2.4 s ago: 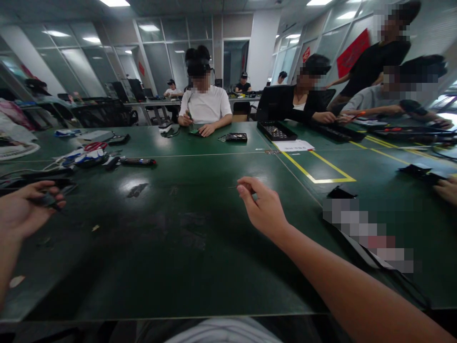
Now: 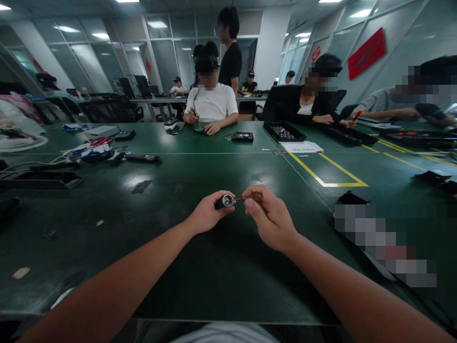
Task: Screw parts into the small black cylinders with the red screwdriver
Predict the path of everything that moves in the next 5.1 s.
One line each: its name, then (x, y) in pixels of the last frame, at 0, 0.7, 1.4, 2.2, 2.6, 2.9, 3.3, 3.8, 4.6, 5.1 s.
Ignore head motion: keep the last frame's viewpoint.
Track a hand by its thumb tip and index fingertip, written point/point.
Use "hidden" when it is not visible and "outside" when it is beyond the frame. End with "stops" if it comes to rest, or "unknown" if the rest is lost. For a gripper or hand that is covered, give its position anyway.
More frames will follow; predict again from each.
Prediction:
small red screwdriver: (243, 198) (244, 196) (246, 191) (247, 198) (248, 195) (248, 198) (258, 192) (253, 192) (248, 194) (247, 197)
right hand: (246, 200)/(242, 197) (253, 195)/(245, 193) (259, 190)/(252, 182) (251, 190)/(245, 197) (255, 188)/(246, 182) (252, 190)/(246, 179) (265, 175)/(259, 187) (261, 180)/(256, 186) (254, 187)/(251, 191) (253, 190)/(250, 189)

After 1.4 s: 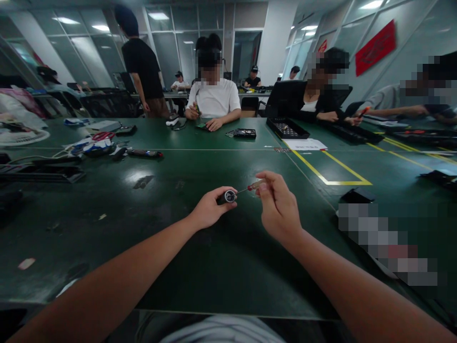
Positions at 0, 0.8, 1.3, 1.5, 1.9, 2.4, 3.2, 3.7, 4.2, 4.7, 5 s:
small red screwdriver: (249, 188) (250, 195) (251, 191) (250, 194) (260, 189) (256, 188) (251, 190) stops
right hand: (262, 186)/(255, 178) (255, 187)/(248, 193) (258, 184)/(249, 178) (255, 187)/(249, 175) (268, 171)/(261, 183) (264, 177)/(259, 183) (257, 184)/(253, 188) (256, 186)/(253, 185) (254, 187)/(247, 192) (254, 187)/(245, 190) (256, 188)/(250, 184)

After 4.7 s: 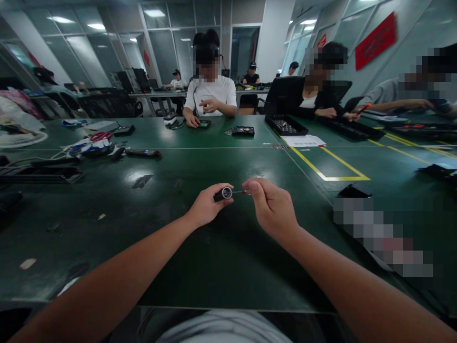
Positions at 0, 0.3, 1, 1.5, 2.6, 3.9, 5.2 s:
small red screwdriver: (244, 191) (245, 188) (254, 186) (251, 184) (244, 190) (245, 188) (244, 194)
right hand: (251, 184)/(242, 188) (253, 185)/(247, 181) (262, 170)/(257, 181) (261, 174)/(256, 178) (250, 183)/(244, 187) (251, 184)/(247, 183) (252, 186)/(243, 193)

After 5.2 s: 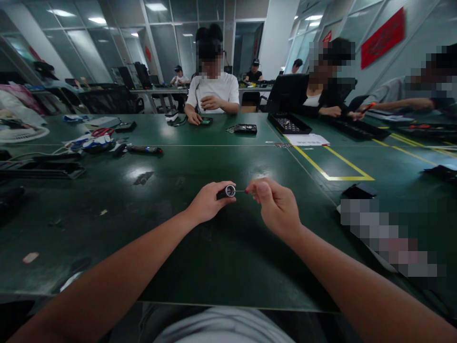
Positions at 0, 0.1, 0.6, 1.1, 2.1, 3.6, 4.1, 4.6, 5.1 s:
small red screwdriver: (247, 191) (248, 191) (248, 189) (247, 190) (249, 185) (249, 182) (250, 183) (258, 179) (255, 179)
right hand: (256, 183)/(247, 191) (255, 182)/(246, 187) (256, 181)/(249, 187) (253, 181)/(244, 180) (257, 177)/(253, 181) (261, 178)/(253, 176) (260, 174)/(254, 177) (268, 167)/(261, 174) (264, 170)/(258, 175)

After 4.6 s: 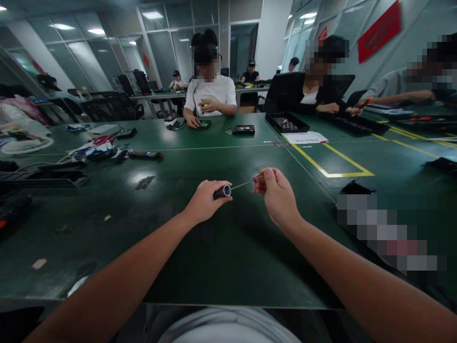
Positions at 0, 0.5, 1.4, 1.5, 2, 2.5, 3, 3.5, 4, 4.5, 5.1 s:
small red screwdriver: (255, 179) (252, 180) (248, 180) (248, 180) (252, 179) (250, 180) (247, 183) (248, 182) (254, 180) (249, 181) (246, 183)
right hand: (264, 167)/(258, 174) (260, 170)/(254, 176) (256, 174)/(252, 172) (256, 172)/(251, 174) (262, 167)/(258, 176) (258, 172)/(253, 176) (257, 175)/(252, 175) (258, 174)/(251, 173) (260, 168)/(258, 176) (256, 171)/(251, 177) (249, 176)/(246, 179)

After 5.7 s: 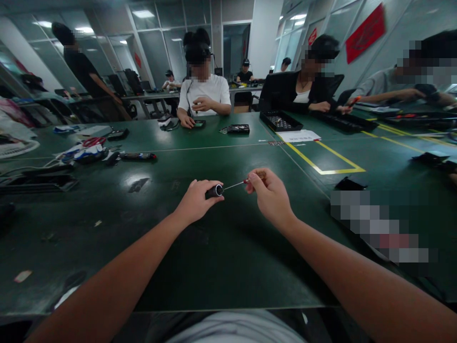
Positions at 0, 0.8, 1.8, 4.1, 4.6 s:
small red screwdriver: (246, 181) (257, 171) (259, 169) (243, 181) (242, 183)
left hand: (223, 197)/(223, 186) (220, 187)/(220, 177) (238, 179)/(235, 179) unknown
right hand: (250, 173)/(247, 179) (268, 166)/(262, 167) (268, 166)/(263, 166) (247, 176)/(243, 179) (245, 178)/(242, 181)

